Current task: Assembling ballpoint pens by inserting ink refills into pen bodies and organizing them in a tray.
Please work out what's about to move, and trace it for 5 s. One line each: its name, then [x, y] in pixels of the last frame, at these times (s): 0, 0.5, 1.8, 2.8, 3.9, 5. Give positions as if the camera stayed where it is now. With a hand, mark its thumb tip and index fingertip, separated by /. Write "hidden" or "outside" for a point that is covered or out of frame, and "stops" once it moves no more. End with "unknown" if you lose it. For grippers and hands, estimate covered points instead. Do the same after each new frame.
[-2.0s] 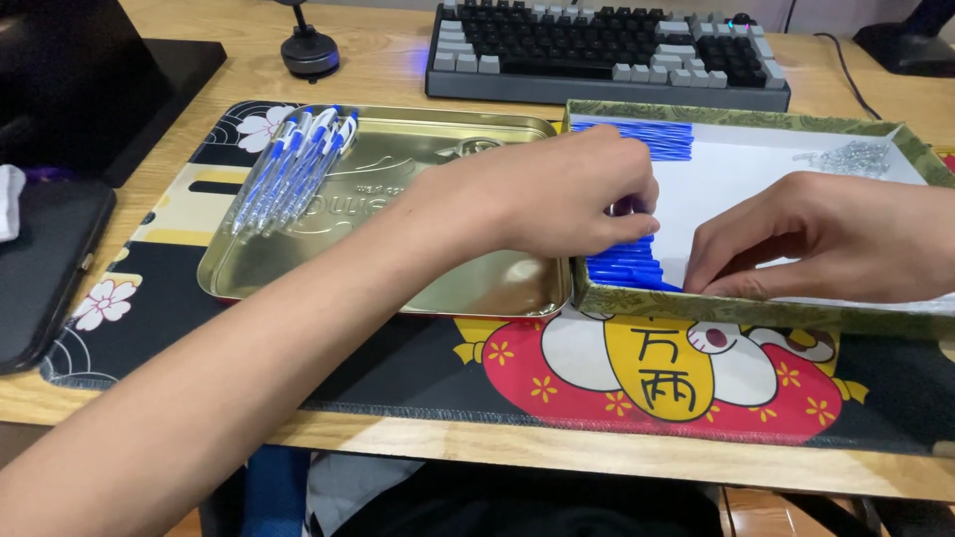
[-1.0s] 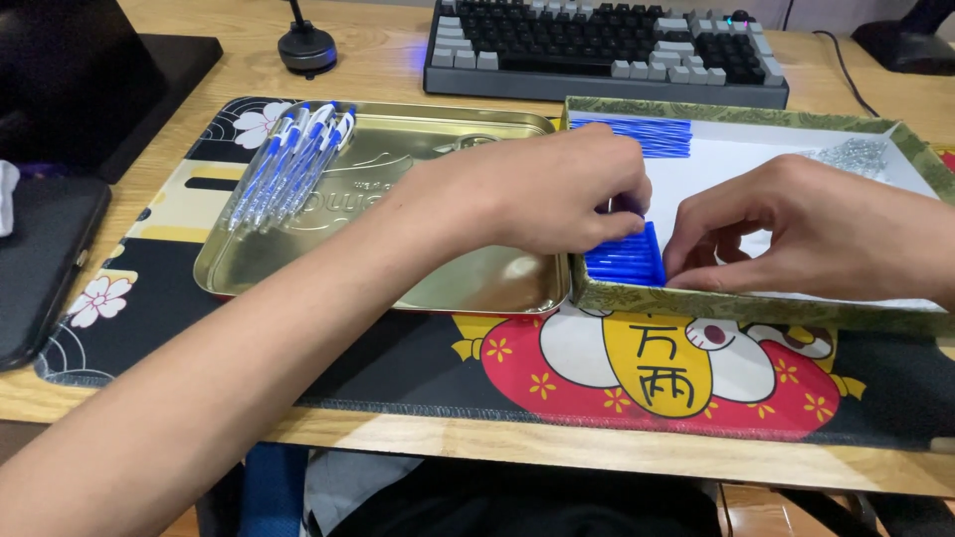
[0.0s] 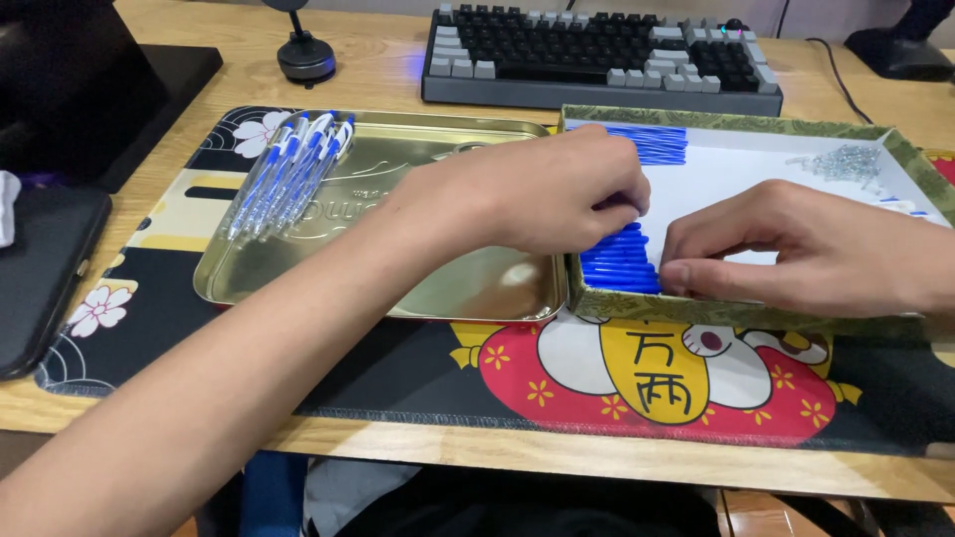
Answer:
clear pen with white clip: hidden hidden hidden hidden [537, 92] [557, 119]
left hand: [618, 205]/[580, 226] [622, 207]/[582, 236] [619, 204]/[573, 223] [562, 115]/[551, 158] [545, 84]/[581, 86] [566, 126]/[591, 135]
right hand: [664, 282]/[709, 307] [669, 236]/[665, 276] [698, 200]/[682, 308] [694, 120]/[668, 199] [609, 135]/[607, 197] [566, 184]/[617, 229]

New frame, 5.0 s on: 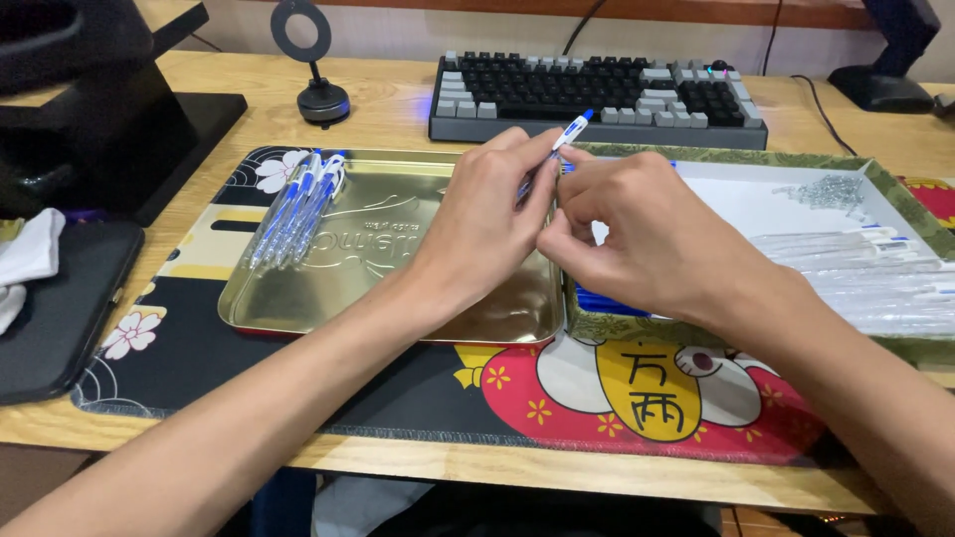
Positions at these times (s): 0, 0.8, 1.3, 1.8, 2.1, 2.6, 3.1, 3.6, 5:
clear pen with white clip: [546, 158] [581, 156] [534, 149] [541, 152] [543, 150] [574, 178] [573, 182] [526, 129] [514, 126]
blue pen plunger: hidden [652, 136] [610, 226] [594, 249] stops
thin blue ink refill: hidden hidden hidden hidden hidden hidden hidden [678, 121] [616, 163]
left hand: [554, 163]/[578, 170] [564, 171]/[599, 154] [532, 150]/[565, 150] [533, 153]/[572, 153] [537, 155]/[571, 155] [559, 191]/[594, 166] [551, 183]/[592, 172] [520, 139]/[547, 109] [509, 133]/[535, 107]
right hand: [555, 215]/[602, 254] [676, 123]/[672, 119] [638, 220]/[636, 225] [616, 249]/[601, 246] [612, 266]/[597, 259] [629, 190]/[620, 172] [634, 219]/[627, 208] [748, 143]/[736, 127] [663, 170]/[663, 153]

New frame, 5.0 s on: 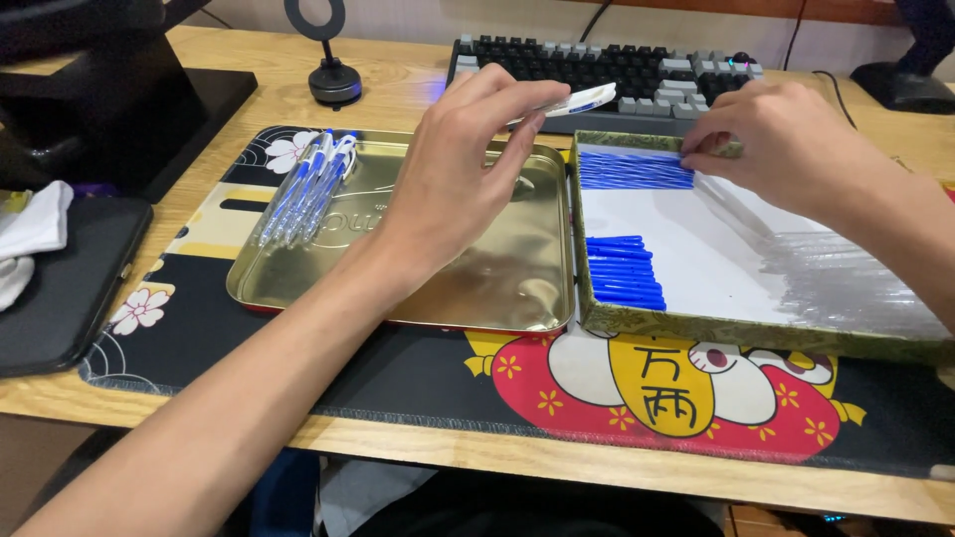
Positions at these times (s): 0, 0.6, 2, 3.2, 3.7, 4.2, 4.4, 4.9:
clear pen with white clip: [545, 112] [556, 122] [567, 142] hidden [852, 236] [836, 231] [836, 231] [850, 243]
left hand: [539, 118]/[568, 92] [547, 128]/[580, 103] [537, 144]/[595, 136] [603, 170]/[622, 93] [579, 157]/[612, 101] [443, 142]/[429, 129] [368, 146]/[350, 140] [371, 165]/[352, 155]
right hand: [688, 164]/[688, 147] [666, 149]/[659, 120] [847, 161]/[854, 157] unknown

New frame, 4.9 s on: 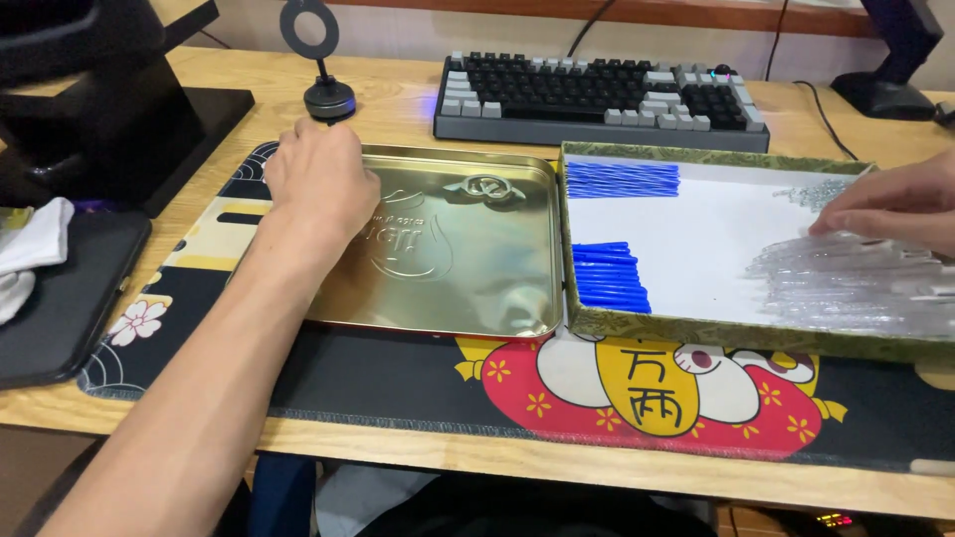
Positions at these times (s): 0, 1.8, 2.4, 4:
clear pen with white clip: [828, 243] [803, 230] [804, 236] [813, 246]
left hand: [362, 174]/[344, 166] [354, 173]/[355, 176] [360, 175]/[365, 153] [367, 171]/[368, 143]
right hand: [827, 220]/[807, 231] [933, 295]/[913, 271] [832, 243]/[806, 229] [911, 255]/[885, 241]

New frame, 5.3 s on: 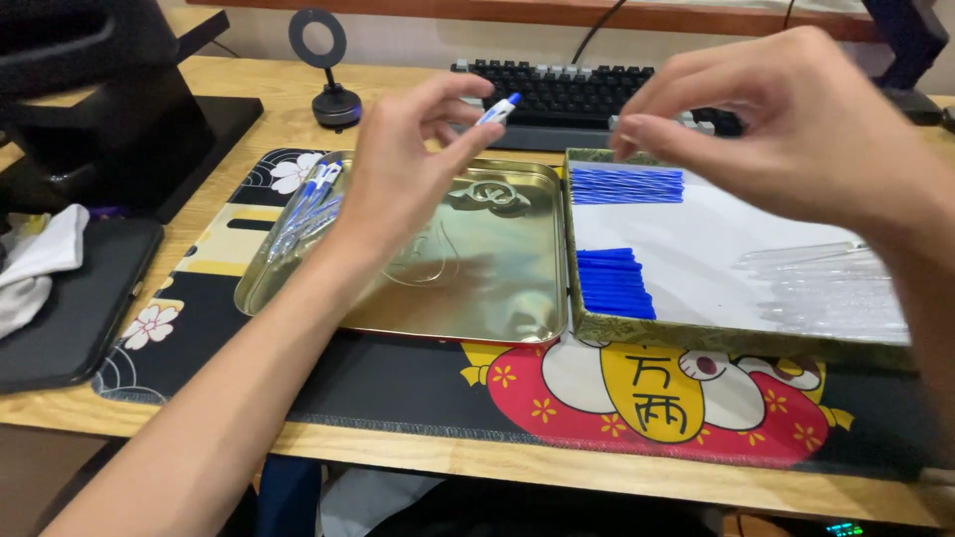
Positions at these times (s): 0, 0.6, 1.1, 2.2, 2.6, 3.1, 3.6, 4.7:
clear pen with white clip: [475, 131] [523, 140] [526, 144] [536, 158] [516, 156] [515, 156] [514, 162] [540, 171]
blue pen plunger: hidden hidden hidden [597, 137] [671, 101] [610, 243] stops
left hand: [501, 131]/[496, 94] [542, 153]/[551, 99] [537, 158]/[555, 101] [555, 165]/[579, 139] [534, 154]/[563, 144] [535, 157]/[560, 143] [532, 157]/[557, 150] [541, 182]/[579, 153]
right hand: [625, 131]/[630, 165] [537, 180]/[594, 222] [543, 210]/[588, 234] [607, 134]/[598, 138] [699, 99]/[690, 83] [628, 243]/[615, 235] [630, 273]/[612, 256] [627, 186]/[605, 167]

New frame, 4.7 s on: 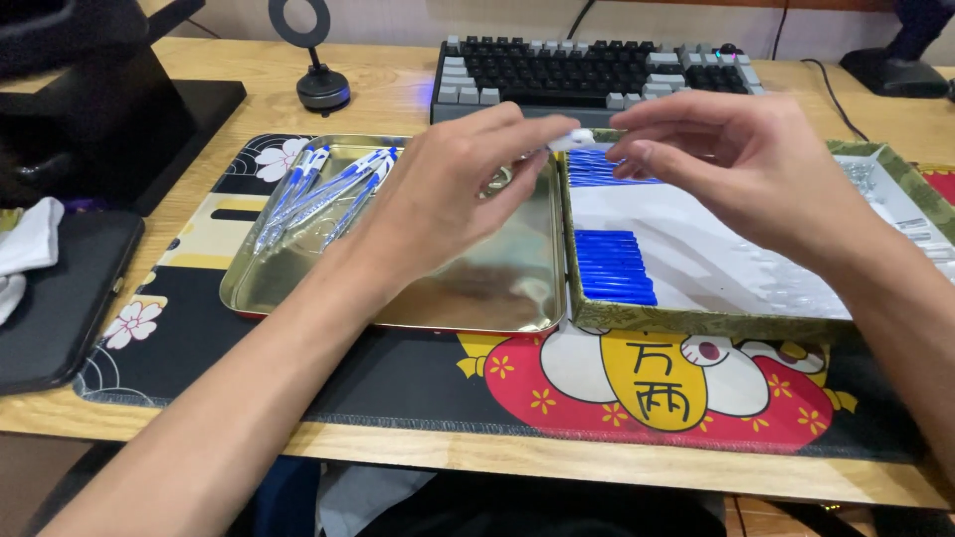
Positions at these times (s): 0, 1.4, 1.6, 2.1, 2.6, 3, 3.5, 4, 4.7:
clear pen with white clip: [534, 151] [486, 105] [488, 112] [488, 120] [486, 121] [487, 120] [491, 127] [511, 147] [520, 145]
thin blue ink refill: hidden [629, 140] [629, 147] [618, 154] [617, 155] [615, 161] hidden hidden hidden
left hand: [535, 163]/[575, 131] [507, 109]/[521, 81] [509, 113]/[522, 89] [510, 123]/[523, 103] [508, 125]/[524, 106] [509, 126]/[526, 107] [512, 133]/[529, 108] [519, 150]/[562, 148] [519, 143]/[558, 139]
right hand: [626, 165]/[602, 145] [681, 153]/[676, 152] [682, 153]/[680, 148] [669, 161]/[662, 146] [664, 160]/[662, 151] [648, 167]/[655, 162] [598, 198]/[600, 197] [572, 199]/[548, 170] [668, 171]/[668, 144]

